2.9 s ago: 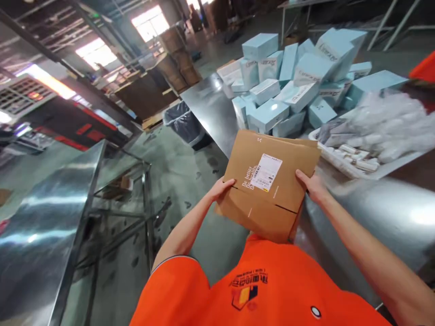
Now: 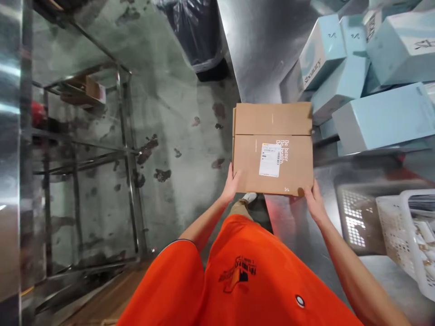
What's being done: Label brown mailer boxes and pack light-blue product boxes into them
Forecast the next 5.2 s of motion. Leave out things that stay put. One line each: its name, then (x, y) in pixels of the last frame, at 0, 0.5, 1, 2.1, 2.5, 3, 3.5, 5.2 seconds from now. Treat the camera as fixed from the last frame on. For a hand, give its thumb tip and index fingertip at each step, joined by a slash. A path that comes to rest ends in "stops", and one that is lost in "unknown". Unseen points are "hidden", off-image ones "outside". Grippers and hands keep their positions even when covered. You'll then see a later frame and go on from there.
stack of flattened brown mailer boxes: (273, 149) (275, 143) (273, 143) (272, 166) stops
brown mailer box: hidden hidden hidden (270, 197) (312, 237) outside outside (377, 320)
right hand: (308, 184)/(309, 176) (309, 175)/(307, 173) (307, 176)/(306, 175) (303, 245)/(308, 228) (327, 291)/(335, 268) outside outside outside

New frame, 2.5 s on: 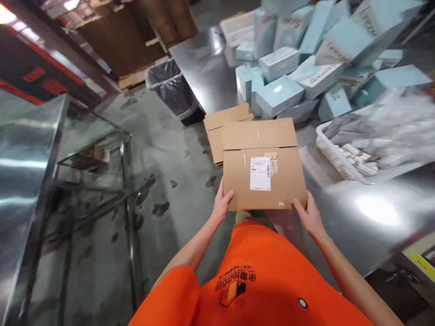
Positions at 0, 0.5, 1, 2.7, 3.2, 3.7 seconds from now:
brown mailer box: (263, 165) (358, 226) (336, 220) (314, 190) (304, 198) (320, 192)
left hand: (232, 191)/(222, 178) (318, 238)/(323, 213) (308, 182)/(295, 177) (273, 189)/(273, 180) (276, 160)/(277, 153) (303, 147)/(306, 145)
right hand: (291, 201)/(297, 190) outside (398, 234)/outside (380, 212)/(366, 204) (349, 212)/(360, 193) (357, 227)/(343, 227)

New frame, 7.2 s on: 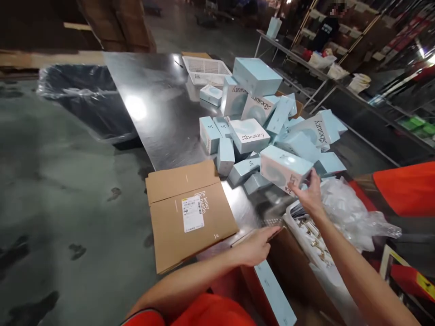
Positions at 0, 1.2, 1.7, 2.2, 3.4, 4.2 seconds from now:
brown mailer box: (285, 276) (280, 303) (285, 312) (286, 297) (291, 272) hidden
light-blue product box: (285, 169) (261, 190) (290, 193) (330, 309) (303, 291) (303, 291)
left hand: (270, 248)/(283, 228) (260, 189)/(246, 174) (276, 231)/(262, 203) (296, 239)/(298, 235) (298, 239)/(295, 229) unknown
right hand: (288, 182)/(303, 165) (267, 204)/(262, 193) (307, 204)/(300, 190) outside/(337, 319) unknown

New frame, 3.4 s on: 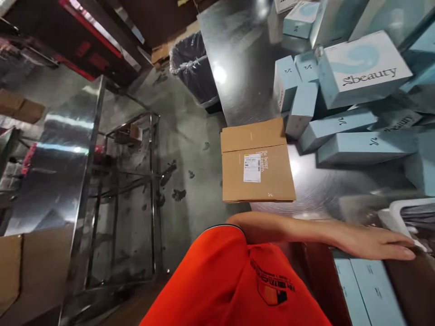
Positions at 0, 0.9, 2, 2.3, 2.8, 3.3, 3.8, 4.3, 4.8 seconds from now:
brown mailer box: (370, 285) hidden outside outside outside (351, 319) (303, 273) outside (353, 311)
small plastic-wrapped item: hidden hidden hidden hidden outside (379, 273) (306, 239) hidden hidden

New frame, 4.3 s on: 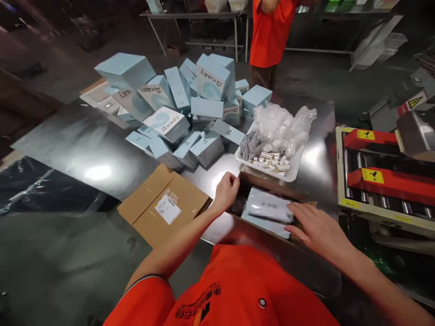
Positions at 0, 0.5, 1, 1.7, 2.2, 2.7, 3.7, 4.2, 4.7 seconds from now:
brown mailer box: (271, 217) (269, 214) (278, 218) (345, 168) hidden hidden hidden hidden hidden
brown mailer box: hidden hidden hidden hidden (173, 206) (162, 202) (265, 238) (261, 236) (248, 203)
left hand: (236, 178)/(237, 181) (266, 199)/(262, 191) (255, 207)/(253, 204) (285, 211)/(287, 212) (174, 245)/(178, 241) (159, 243)/(155, 243) (239, 267)/(244, 262) (232, 231)/(228, 217) (215, 237)/(212, 216)
right hand: (301, 222)/(299, 218) (288, 199)/(285, 193) (287, 223)/(284, 208) (318, 175)/(314, 163) unknown

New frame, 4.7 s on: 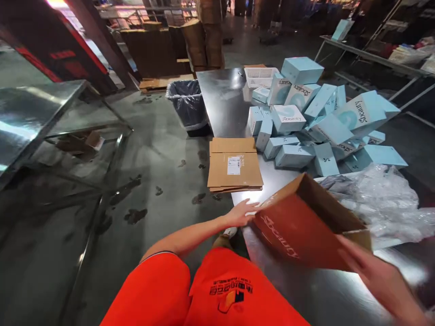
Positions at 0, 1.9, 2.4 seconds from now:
brown mailer box: (309, 225) hidden (305, 261)
light-blue product box: (294, 157) (284, 153) (281, 155)
left hand: (263, 217)/(268, 204) (279, 158)/(275, 142) (277, 158)/(275, 145)

